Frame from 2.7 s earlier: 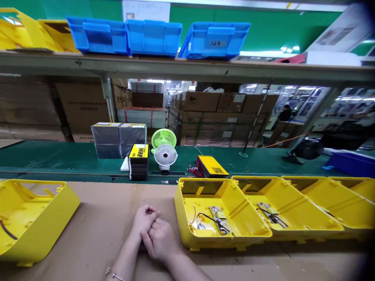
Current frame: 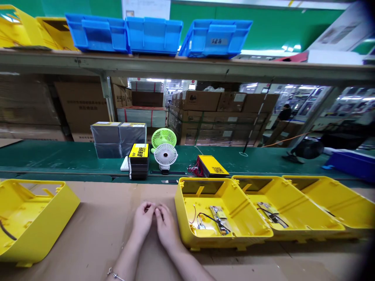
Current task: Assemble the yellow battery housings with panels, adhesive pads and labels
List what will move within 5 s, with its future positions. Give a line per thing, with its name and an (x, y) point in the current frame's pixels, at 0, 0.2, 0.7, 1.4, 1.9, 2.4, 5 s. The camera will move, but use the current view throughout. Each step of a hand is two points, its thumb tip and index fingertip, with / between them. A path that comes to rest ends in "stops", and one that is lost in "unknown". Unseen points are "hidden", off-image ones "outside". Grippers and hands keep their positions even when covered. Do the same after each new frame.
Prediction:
yellow battery housing: (30, 220) (30, 220) (30, 220) (30, 220) (30, 220) (30, 220) (3, 222)
yellow battery housing: (220, 214) (221, 214) (256, 210) (280, 211) stops
yellow battery housing: (282, 207) (282, 206) (314, 206) (338, 206) stops
yellow QR code panel with wire: (213, 165) (213, 165) (213, 165) (213, 165) (213, 163) (181, 194) hidden
left hand: (156, 203)/(156, 208) (158, 205)/(158, 209) (159, 207)/(158, 214) (163, 208)/(162, 215) (163, 209)/(163, 215) (171, 217)/(176, 207) (72, 207)/(59, 194)
right hand: (158, 210)/(157, 205) (163, 205)/(173, 196) (202, 195)/(207, 190) (217, 177)/(219, 172) (210, 173)/(208, 169) (198, 216)/(192, 202) unknown

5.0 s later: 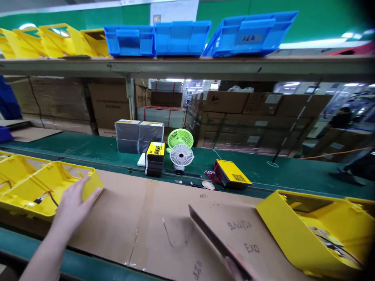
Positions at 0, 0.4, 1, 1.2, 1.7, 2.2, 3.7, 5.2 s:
yellow battery housing: (59, 191) (78, 198) (167, 230) (176, 232) (190, 239) (196, 243) (195, 241) (193, 219)
yellow QR code panel with wire: hidden (226, 232) (211, 193) (193, 188) (187, 188) (181, 195) (187, 203) (192, 197)
left hand: (101, 190)/(91, 178) (126, 195)/(119, 186) (156, 178)/(159, 171) (163, 181)/(164, 174) (166, 186)/(170, 182) (168, 191)/(174, 188) (158, 194)/(164, 194) (178, 181)/(173, 181)

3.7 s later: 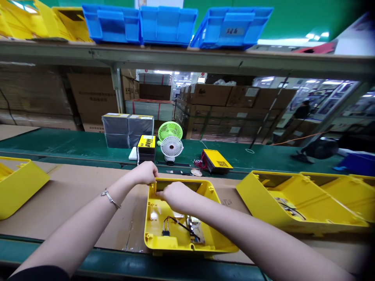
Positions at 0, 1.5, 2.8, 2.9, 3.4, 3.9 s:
yellow battery housing: (186, 218) (185, 198) (195, 196) stops
yellow QR code panel with wire: (179, 186) (183, 180) (193, 181) stops
yellow and black adhesive label: (146, 141) (146, 141) (176, 199) (168, 224) (185, 240) (184, 231)
white 3M backing paper: hidden hidden (175, 199) (167, 224) (184, 239) (183, 231)
left hand: (151, 183)/(157, 182) (170, 169)/(165, 169) (162, 166)/(161, 157) (174, 185)/(173, 169) (184, 214)/(202, 208) (175, 204)/(202, 212)
right hand: (168, 198)/(159, 197) (194, 179)/(193, 170) (203, 167)/(200, 168) (200, 173)/(196, 175) (198, 191)/(199, 191) (206, 195)/(209, 182)

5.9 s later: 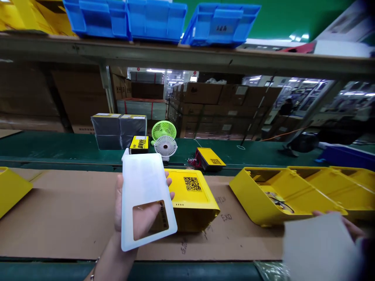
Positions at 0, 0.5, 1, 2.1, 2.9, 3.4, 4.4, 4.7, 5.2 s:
yellow and black adhesive label: (146, 200) (151, 204) (167, 214) (179, 185) (178, 183) (179, 184) (174, 184) stops
left hand: (127, 176)/(151, 166) (128, 177)/(162, 170) (141, 190)/(172, 178) (179, 207)/(172, 177) (176, 204)/(173, 173) (177, 210)/(174, 176) (160, 190)/(156, 169) (185, 197)/(179, 171) (173, 193)/(166, 169)

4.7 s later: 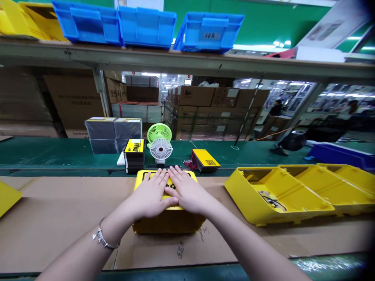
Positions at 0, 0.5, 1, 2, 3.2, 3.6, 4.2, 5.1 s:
yellow battery housing: (170, 211) (170, 211) (170, 211) (170, 211) (182, 209) (222, 203) stops
left hand: (179, 199)/(173, 174) (167, 196)/(161, 172) (150, 197)/(151, 172) (166, 195)/(162, 172) (159, 212)/(150, 190) unknown
right hand: (166, 189)/(167, 170) (170, 186)/(177, 167) (181, 190)/(181, 169) (169, 183)/(168, 167) (209, 216)/(210, 195) (199, 226)/(200, 215) (179, 228)/(174, 211) (167, 209)/(170, 194)

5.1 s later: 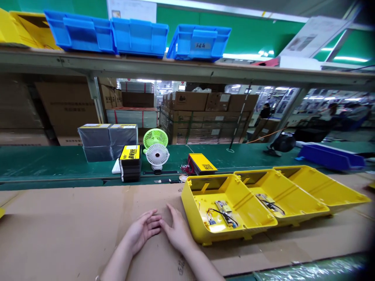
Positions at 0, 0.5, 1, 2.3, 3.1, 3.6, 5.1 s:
yellow battery housing: (223, 209) (244, 205) (293, 203) (284, 203) stops
yellow battery housing: (274, 197) (295, 195) (331, 188) (313, 188) stops
yellow battery housing: (318, 189) (337, 188) (323, 169) stops
yellow QR code panel with wire: (203, 162) (203, 162) (203, 162) (202, 160) (206, 165) (205, 164) (194, 166)
left hand: (152, 212)/(157, 210) (151, 214)/(155, 212) (153, 213)/(157, 211) (154, 210)/(158, 210) (154, 211)/(157, 211) (154, 212)/(157, 211) (159, 217)/(160, 212)
right hand: (165, 219)/(168, 203) (193, 197)/(197, 192) (242, 191)/(247, 191) (198, 171)/(202, 171) (202, 176)/(199, 169) (199, 174)/(196, 168) (204, 176)/(201, 168)

